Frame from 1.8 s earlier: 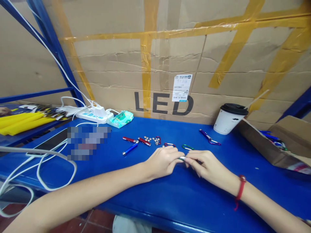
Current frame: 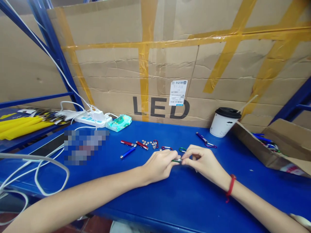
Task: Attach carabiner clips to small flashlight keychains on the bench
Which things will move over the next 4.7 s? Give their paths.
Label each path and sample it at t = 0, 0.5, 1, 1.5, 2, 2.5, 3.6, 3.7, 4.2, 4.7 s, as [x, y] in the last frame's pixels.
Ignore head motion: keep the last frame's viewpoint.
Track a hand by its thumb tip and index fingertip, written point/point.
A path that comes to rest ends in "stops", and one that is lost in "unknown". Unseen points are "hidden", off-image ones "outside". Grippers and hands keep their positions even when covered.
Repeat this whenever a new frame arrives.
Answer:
left hand: [177, 160]/[176, 163] [177, 160]/[178, 161] [178, 158]/[182, 155] [178, 158]/[182, 156] [180, 160]/[181, 156] [180, 159]/[181, 156] [183, 158]/[186, 156] [184, 160]/[185, 159] [181, 163]/[180, 165] [181, 164]/[181, 167]
right hand: [179, 158]/[183, 162] [180, 158]/[183, 162] [179, 156]/[182, 159] [180, 155]/[184, 158] [180, 156]/[185, 155] [180, 155]/[184, 157] [186, 158]/[190, 160] [187, 160]/[190, 161] [183, 160]/[185, 167] [183, 163]/[185, 169]

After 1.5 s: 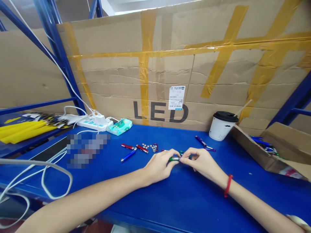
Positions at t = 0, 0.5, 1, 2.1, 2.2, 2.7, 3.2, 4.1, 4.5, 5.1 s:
small green flashlight: [174, 159] [175, 159] [175, 159] [176, 158] [177, 161] [178, 164] [178, 166] [178, 160] [177, 156] [179, 161]
left hand: [177, 162]/[181, 159] [179, 164]/[180, 160] [179, 162]/[180, 159] [181, 161]/[184, 159] [182, 163]/[184, 162] [179, 166]/[179, 168] [180, 167]/[180, 170] [178, 161]/[182, 161] [177, 156]/[180, 158] [180, 163]/[184, 165]
right hand: [179, 158]/[182, 161] [178, 159]/[184, 159] [179, 158]/[183, 160] [185, 161]/[188, 163] [185, 163]/[189, 164] [181, 163]/[184, 170] [182, 165]/[184, 172] [179, 160]/[187, 170] [181, 160]/[181, 155] [182, 161]/[183, 160]

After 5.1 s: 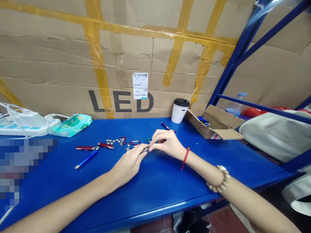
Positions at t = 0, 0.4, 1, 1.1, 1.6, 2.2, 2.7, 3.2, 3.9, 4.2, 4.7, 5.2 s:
left hand: [147, 151]/[151, 152] [146, 154]/[152, 155] [145, 154]/[153, 147] [144, 154]/[152, 146] [146, 152]/[153, 145] [146, 151]/[150, 150] [146, 153]/[147, 158] [146, 156]/[147, 160] [147, 153]/[150, 150] [145, 150]/[147, 148] stops
right hand: [147, 149]/[149, 148] [147, 152]/[150, 151] [146, 153]/[149, 153] [145, 153]/[149, 153] [146, 151]/[149, 152] [147, 151]/[150, 150] [147, 151]/[153, 159] [147, 153]/[155, 163] [147, 150]/[154, 160] [146, 148]/[151, 147] [149, 146]/[147, 145] [149, 146]/[148, 145]

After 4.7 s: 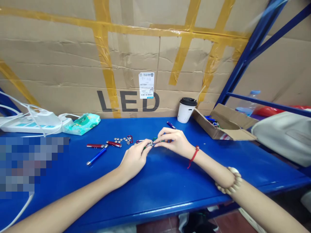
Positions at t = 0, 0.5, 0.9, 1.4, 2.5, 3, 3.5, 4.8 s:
small green flashlight: [149, 146] [150, 147] [151, 149] [151, 151] [150, 153] [149, 150] stops
left hand: [151, 145]/[154, 146] [152, 147]/[154, 148] [152, 149]/[154, 152] [151, 152]/[155, 153] [151, 154]/[153, 154] [151, 150]/[153, 149] [152, 150]/[153, 150] [154, 149]/[154, 146]
right hand: [156, 145]/[154, 144] [156, 145]/[155, 144] [154, 147]/[155, 148] [154, 150]/[156, 150] [151, 153]/[161, 158] [150, 150]/[155, 151] [154, 148]/[155, 148] [154, 140]/[157, 142]

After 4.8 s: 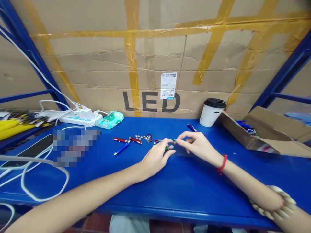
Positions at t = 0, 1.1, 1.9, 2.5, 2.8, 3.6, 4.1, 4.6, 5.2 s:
small green flashlight: [169, 148] hidden [168, 150] [164, 146] [159, 145] [146, 144] [147, 149] [150, 147] [151, 148]
left hand: [174, 150]/[174, 146] [144, 142]/[151, 136] [169, 155]/[169, 152] [172, 151]/[166, 146] [163, 148]/[162, 148] [150, 145]/[153, 144] [150, 150]/[150, 153] [151, 150]/[153, 150] [151, 152]/[155, 149]
right hand: [175, 140]/[177, 143] [173, 144]/[170, 145] [169, 154]/[169, 155] [174, 140]/[174, 139] [168, 134]/[169, 133] [151, 145]/[152, 144] [151, 149]/[153, 148] [153, 145]/[157, 146] [154, 148]/[159, 147]

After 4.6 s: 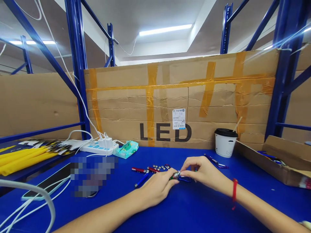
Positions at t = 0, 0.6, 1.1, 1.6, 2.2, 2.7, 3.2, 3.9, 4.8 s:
small green flashlight: [175, 176] [176, 176] [175, 175] [177, 181] [175, 180] [173, 175] [167, 169] [173, 179] [162, 166]
left hand: [176, 180]/[178, 180] [178, 181]/[181, 178] [179, 179]/[181, 178] [180, 184]/[184, 183] [177, 182]/[182, 183] [175, 178]/[178, 176] [172, 169]/[174, 170] [175, 181]/[175, 182] [167, 162]/[167, 164]
right hand: [179, 173]/[182, 175] [181, 176]/[184, 176] [182, 176]/[183, 176] [182, 181]/[184, 179] [182, 180]/[184, 187] [176, 173]/[184, 187] [177, 171]/[178, 166] [178, 176]/[181, 180] [192, 164]/[197, 168]

